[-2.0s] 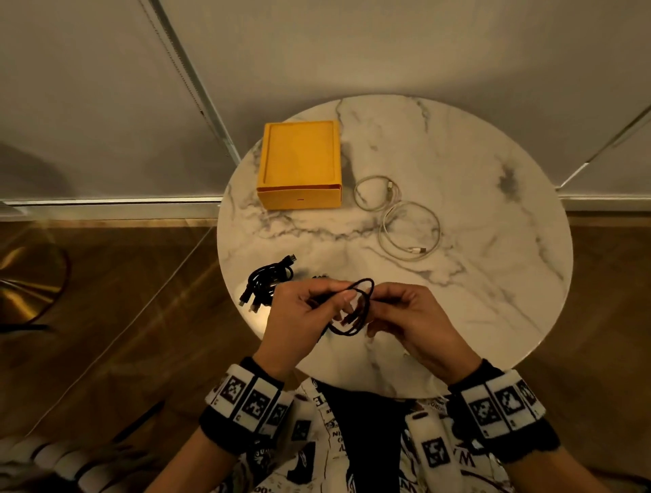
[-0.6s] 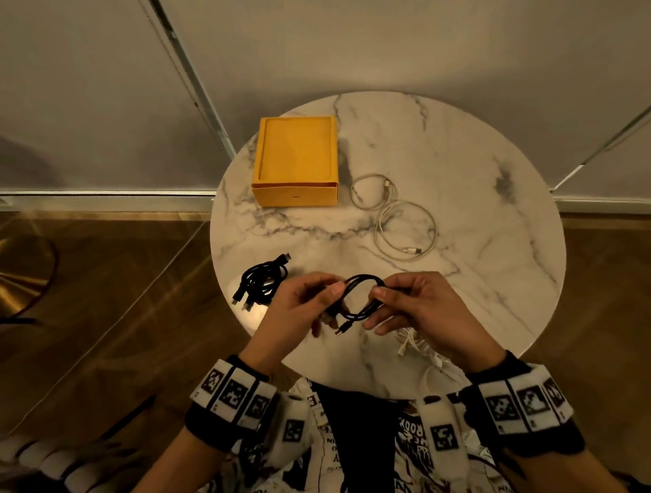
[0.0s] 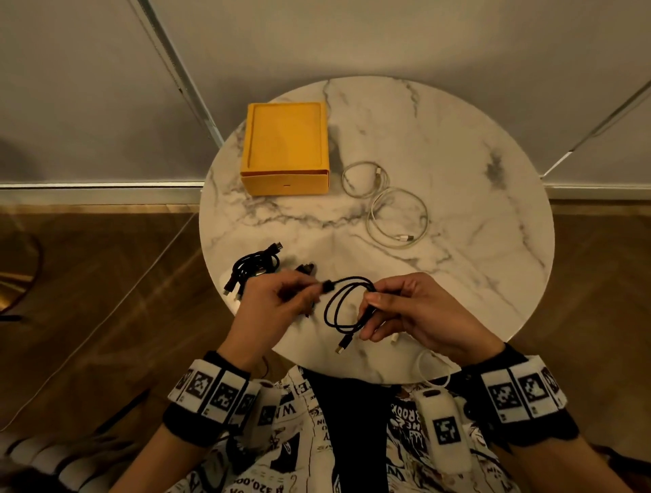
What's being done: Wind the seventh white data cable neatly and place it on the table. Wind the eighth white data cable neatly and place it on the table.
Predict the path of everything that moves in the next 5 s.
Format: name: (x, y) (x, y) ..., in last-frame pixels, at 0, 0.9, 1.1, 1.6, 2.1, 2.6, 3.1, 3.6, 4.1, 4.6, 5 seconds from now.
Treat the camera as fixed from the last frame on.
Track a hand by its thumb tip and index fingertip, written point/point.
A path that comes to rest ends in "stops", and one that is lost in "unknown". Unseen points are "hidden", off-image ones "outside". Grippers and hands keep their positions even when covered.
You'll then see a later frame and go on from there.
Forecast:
thin black data cable: (349, 305) (355, 318) (338, 317) (299, 318) (256, 282) (248, 272) (256, 266) hidden hidden hidden hidden
white data cable: (389, 206) (389, 206) (389, 206) (389, 206) (389, 206) (389, 206) (389, 206) (389, 206) (389, 206) (415, 205) (419, 160)
left hand: (318, 289)/(322, 285) (355, 317)/(348, 334) (329, 320)/(330, 310) (283, 323)/(301, 299) (250, 278)/(254, 270) (245, 265)/(245, 260) (260, 253)/(269, 249) (289, 241)/(296, 239) (381, 239)/(389, 235) (431, 170)/(439, 165) (389, 57)/(368, 27)
right hand: (366, 298)/(359, 310) (363, 311)/(365, 322) (343, 305)/(346, 319) (304, 299)/(307, 312) (292, 276)/(292, 293) (356, 295)/(352, 306) (356, 296)/(352, 307) (389, 286)/(382, 294) (429, 293)/(422, 298) (423, 231)/(429, 209) (445, 126)/(439, 131)

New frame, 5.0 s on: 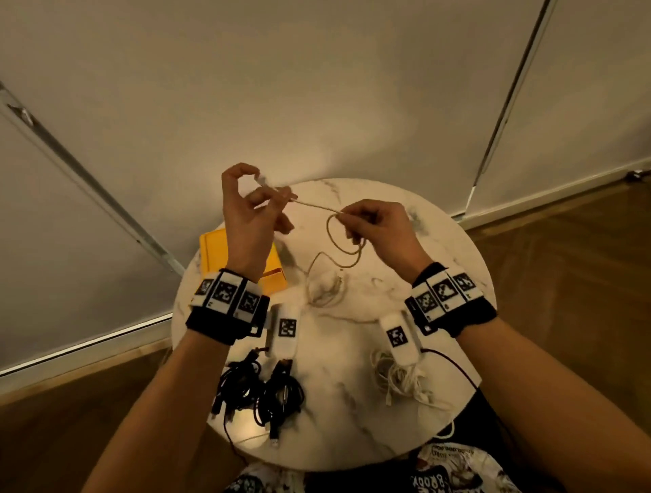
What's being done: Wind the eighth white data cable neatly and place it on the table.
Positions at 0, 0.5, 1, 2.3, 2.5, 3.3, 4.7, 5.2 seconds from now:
white data cable: (338, 244) (341, 302) (308, 327) (328, 309) (294, 316) (266, 314) (305, 335) (308, 362)
left hand: (284, 191)/(263, 178) (320, 286)/(328, 306) (267, 266)/(291, 247) (332, 278)/(367, 269) (286, 275)/(306, 263) (281, 304)/(297, 304) (329, 334)/(327, 357) (302, 338)/(326, 381)
right hand: (343, 218)/(341, 221) (338, 278)/(334, 280) (318, 357)/(334, 366) (300, 344)/(292, 339) (298, 372)/(314, 380) (306, 413)/(300, 404) (338, 340)/(336, 345) (316, 352)/(304, 371)

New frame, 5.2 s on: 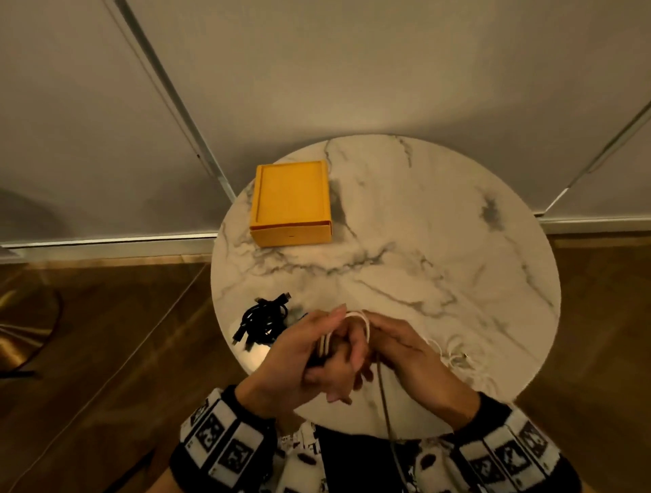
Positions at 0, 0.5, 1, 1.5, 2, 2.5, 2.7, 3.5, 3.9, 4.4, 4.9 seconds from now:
white data cable: (346, 330) (329, 284) (329, 345) (341, 333) (344, 350) (340, 354) (350, 358) (359, 338) (433, 348) (426, 339) (438, 365)
left hand: (351, 308)/(364, 360) (358, 293)/(361, 309) (348, 350)/(325, 385) (348, 311)/(347, 359) (342, 312)/(337, 324) (337, 313)/(339, 324) (347, 318)/(349, 327) (369, 305)/(366, 307) (431, 342)/(447, 306) (415, 321)/(422, 299) (442, 351)/(439, 348)
right hand: (356, 323)/(338, 337) (310, 385)/(308, 369) (370, 344)/(360, 344) (351, 328)/(342, 329) (347, 321)/(348, 335) (369, 359)/(366, 360) (372, 336)/(370, 339) (376, 316)/(357, 327) (446, 321)/(430, 318) (421, 325)/(420, 342) (446, 357)/(448, 352)

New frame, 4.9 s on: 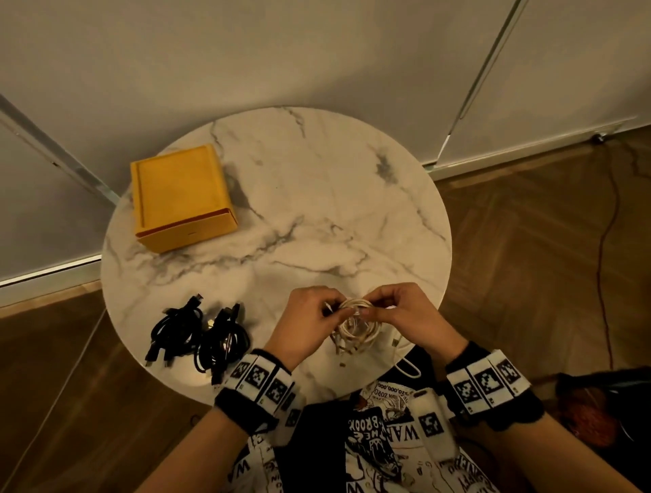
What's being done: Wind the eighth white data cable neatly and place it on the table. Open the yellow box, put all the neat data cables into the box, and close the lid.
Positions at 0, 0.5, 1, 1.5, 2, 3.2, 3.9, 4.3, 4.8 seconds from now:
bundle of black cables: (176, 330) (176, 330) (176, 330) (176, 330) (176, 330) (176, 330) (177, 333) (171, 332) (239, 261)
yellow drawer box: (183, 196) (183, 196) (183, 196) (178, 197) (249, 236) (259, 186) (260, 192) stops
left hand: (354, 309)/(351, 306) (354, 303)/(348, 300) (328, 287)/(310, 314) (179, 241)/(176, 224) (287, 234)/(294, 214) (252, 213)/(285, 195) (176, 330)/(169, 326) (164, 335)/(159, 334) (238, 260)/(234, 253)
right hand: (359, 313)/(359, 308) (363, 307)/(368, 306) (357, 300)/(359, 306) (306, 280)/(308, 289) (295, 233)/(298, 244) (297, 273)/(293, 268) (299, 294)/(300, 293) (299, 294)/(288, 278) (248, 258)/(245, 254)

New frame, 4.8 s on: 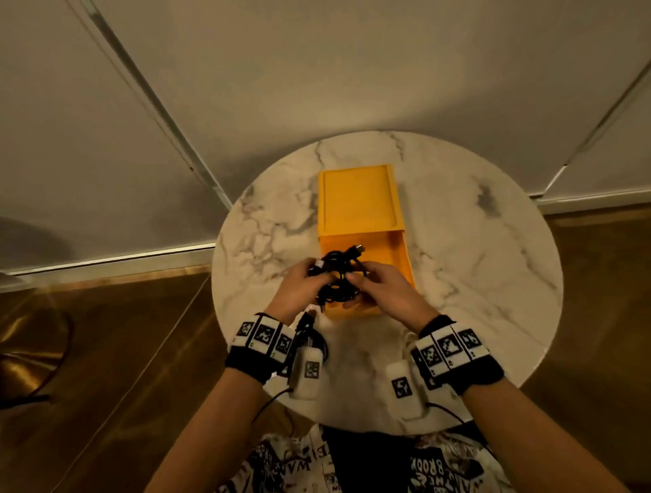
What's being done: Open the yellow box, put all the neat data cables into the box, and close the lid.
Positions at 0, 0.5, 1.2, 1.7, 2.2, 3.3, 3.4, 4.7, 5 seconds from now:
bundle of black cables: (338, 275) (371, 257) (384, 243) (393, 244) (393, 240) (388, 246) stops
bundle of black cables: (308, 341) (308, 341) (308, 341) hidden hidden (323, 340) (317, 343) (356, 264) (361, 247)
yellow drawer box: (360, 211) (360, 210) (369, 207) (371, 206) stops
left hand: (333, 274)/(330, 266) (363, 254)/(365, 256) (395, 250)/(374, 239) (391, 236)/(374, 238) (390, 231)/(373, 228) (335, 361)/(317, 322) (331, 363)/(311, 326) (350, 279)/(357, 244) (361, 264)/(343, 232)
right hand: (346, 275)/(343, 270) (403, 295)/(406, 282) (396, 292)/(409, 260) (395, 291)/(405, 256) (395, 293)/(407, 257) (366, 341)/(375, 347) (360, 340)/(364, 341) (375, 325)/(364, 300) (378, 327)/(365, 303)

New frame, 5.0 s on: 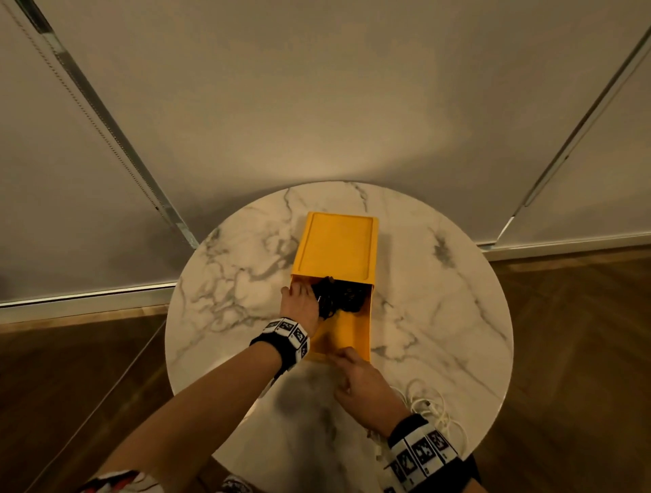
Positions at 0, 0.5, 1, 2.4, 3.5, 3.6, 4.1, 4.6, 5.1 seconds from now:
bundle of black cables: (323, 297) (326, 297) (328, 294) (323, 295) (316, 282) (322, 286) (323, 295) stops
bundle of white cables: (384, 415) (384, 415) (384, 415) (384, 415) (384, 415) (384, 415) (397, 416) (387, 422) (329, 380)
loosely tied white cable: (427, 407) (427, 407) (427, 407) (427, 407) hidden hidden (433, 418) (422, 404) (408, 396)
left hand: (323, 313)/(306, 281) (326, 319)/(317, 283) (308, 306)/(318, 276) (345, 335)/(348, 330) (350, 305)/(347, 293) (352, 310)/(355, 303) (397, 427)/(374, 386) (382, 430)/(375, 405) (331, 373)/(328, 348)
right hand: (337, 384)/(325, 357) (339, 335)/(334, 326) (348, 324)/(351, 298) (335, 386)/(330, 350) (349, 382)/(342, 357) (383, 366)/(375, 351) (444, 415)/(460, 436) (429, 410)/(432, 420) (418, 397)/(419, 406)

